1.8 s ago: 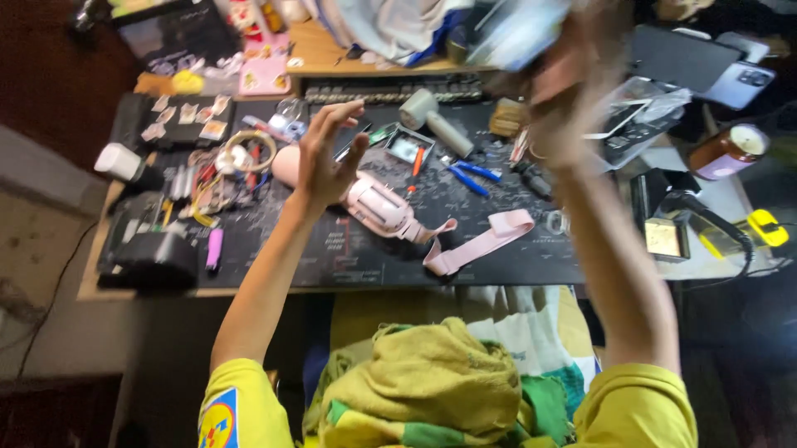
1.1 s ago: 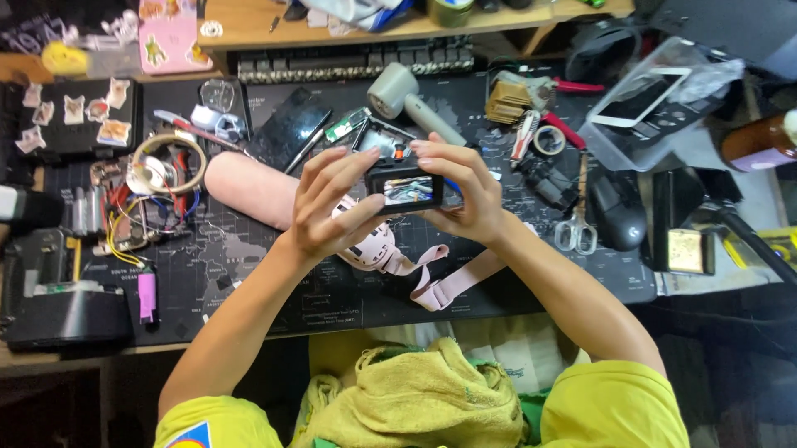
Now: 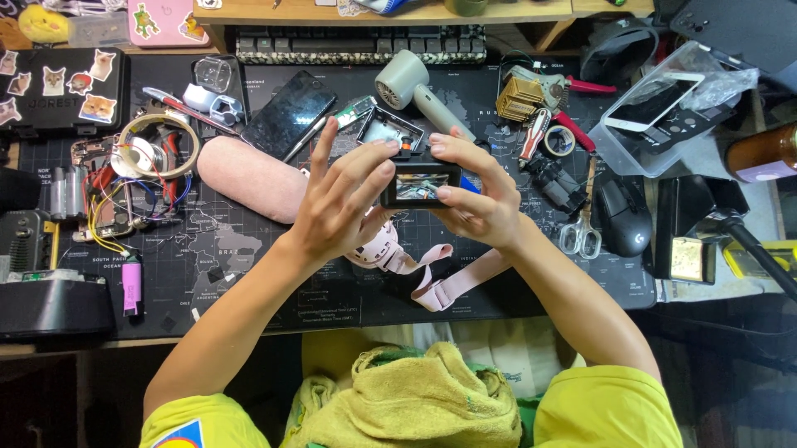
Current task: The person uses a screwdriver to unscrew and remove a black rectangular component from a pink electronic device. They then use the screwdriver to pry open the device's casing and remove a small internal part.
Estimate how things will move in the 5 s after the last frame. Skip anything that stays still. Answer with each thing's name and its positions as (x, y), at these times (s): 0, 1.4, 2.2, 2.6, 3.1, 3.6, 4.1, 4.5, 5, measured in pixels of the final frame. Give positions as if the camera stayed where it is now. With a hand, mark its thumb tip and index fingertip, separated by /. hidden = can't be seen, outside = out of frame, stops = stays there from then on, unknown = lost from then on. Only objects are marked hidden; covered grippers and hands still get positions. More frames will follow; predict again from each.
black action camera: (421, 184) (418, 188) (419, 190) (420, 201) (420, 204) (421, 212) (422, 221) (422, 226) (424, 233)
left hand: (407, 194)/(397, 167) (405, 202)/(391, 165) (407, 203)/(397, 174) (407, 211)/(396, 193) (406, 210)/(395, 192) (407, 223)/(395, 206) (407, 235)/(398, 220) (408, 240)/(399, 227) (407, 246)/(402, 235)
right hand: (417, 195)/(432, 195) (415, 205)/(429, 179) (412, 203)/(398, 203) (415, 214)/(408, 213) (422, 224)/(425, 209) (425, 232)/(437, 214) (424, 235)/(433, 220) (426, 226)/(426, 223) (451, 243)/(451, 235)

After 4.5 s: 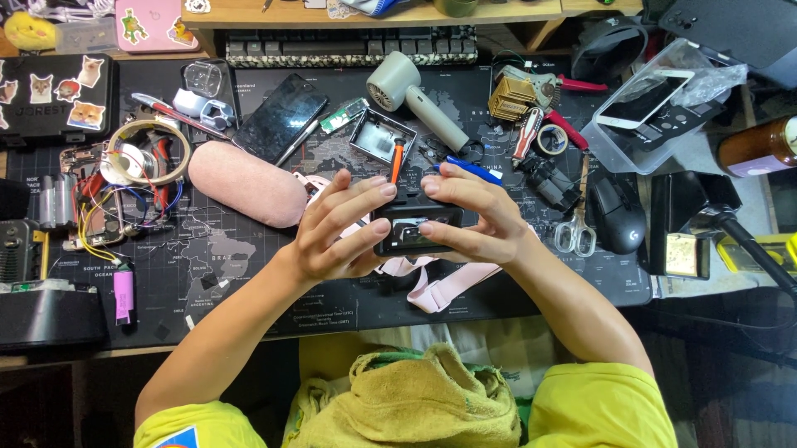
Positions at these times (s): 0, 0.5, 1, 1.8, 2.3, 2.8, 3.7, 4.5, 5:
black action camera: (416, 229) (418, 235) (422, 239) (421, 245) (419, 245) (419, 246) (410, 202) (419, 212) (420, 207)
left hand: (403, 243)/(393, 230) (402, 249)/(396, 238) (394, 259)/(392, 254) (390, 260)/(394, 261) (392, 262)/(394, 257) (394, 260)/(395, 255) (398, 217)/(389, 209) (395, 217)/(419, 198) (396, 218)/(418, 198)
right hand: (420, 228)/(420, 225) (445, 245)/(445, 237) (448, 243)/(456, 267) (455, 255)/(454, 275) (464, 256)/(450, 275) (461, 250)/(452, 273) (384, 264)/(435, 142) (386, 239)/(425, 173) (390, 234)/(428, 168)

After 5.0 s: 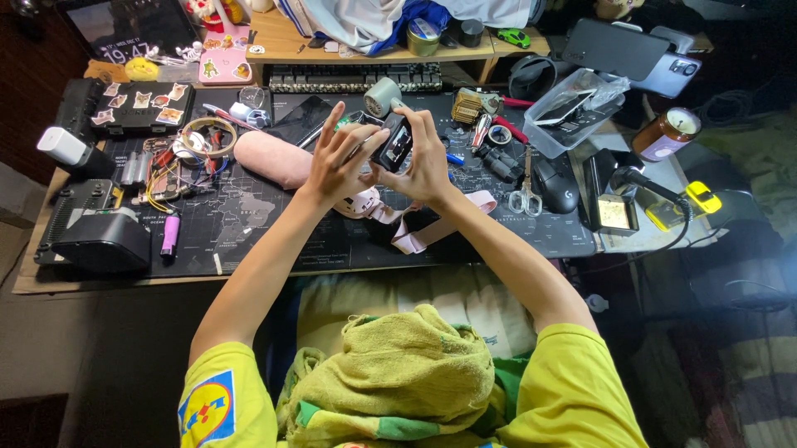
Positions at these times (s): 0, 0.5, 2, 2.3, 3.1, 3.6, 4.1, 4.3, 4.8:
black action camera: (392, 142) (395, 141) (266, 44) hidden hidden hidden hidden hidden hidden
orange and black screwdriver: (382, 149) (382, 149) (382, 149) (381, 149) (394, 141) (391, 166) (387, 177) (383, 186) (378, 180)
left hand: (377, 158)/(390, 132) (379, 159)/(392, 131) (268, 50)/(257, 38) (334, 127)/(340, 111) (351, 208)/(362, 175) stops
right hand: (372, 163)/(395, 107) (373, 164)/(396, 107) (418, 124)/(415, 117) (373, 151)/(388, 111) (375, 151)/(400, 93) (373, 171)/(384, 114) (372, 178)/(375, 128) (371, 182)/(368, 145) (370, 171)/(362, 148)

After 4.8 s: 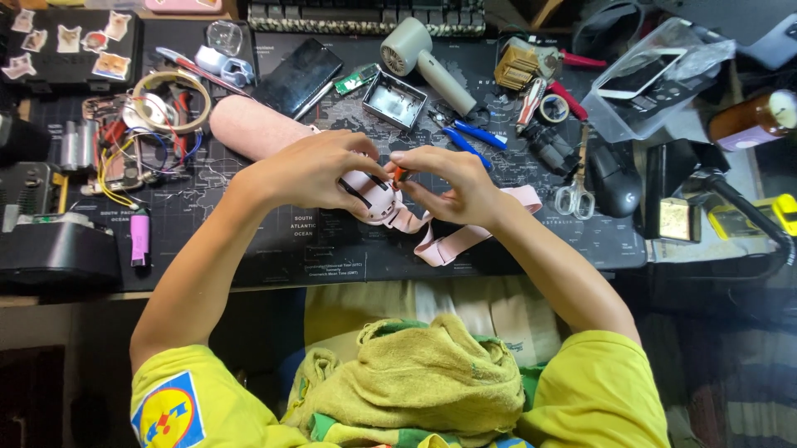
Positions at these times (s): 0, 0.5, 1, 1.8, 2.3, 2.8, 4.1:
right hand: (397, 184)/(390, 159) (405, 180)/(397, 150) (404, 183)/(394, 152) (400, 184)/(391, 151) (396, 191)/(387, 145) (400, 188)/(394, 139) (400, 194)/(397, 135)

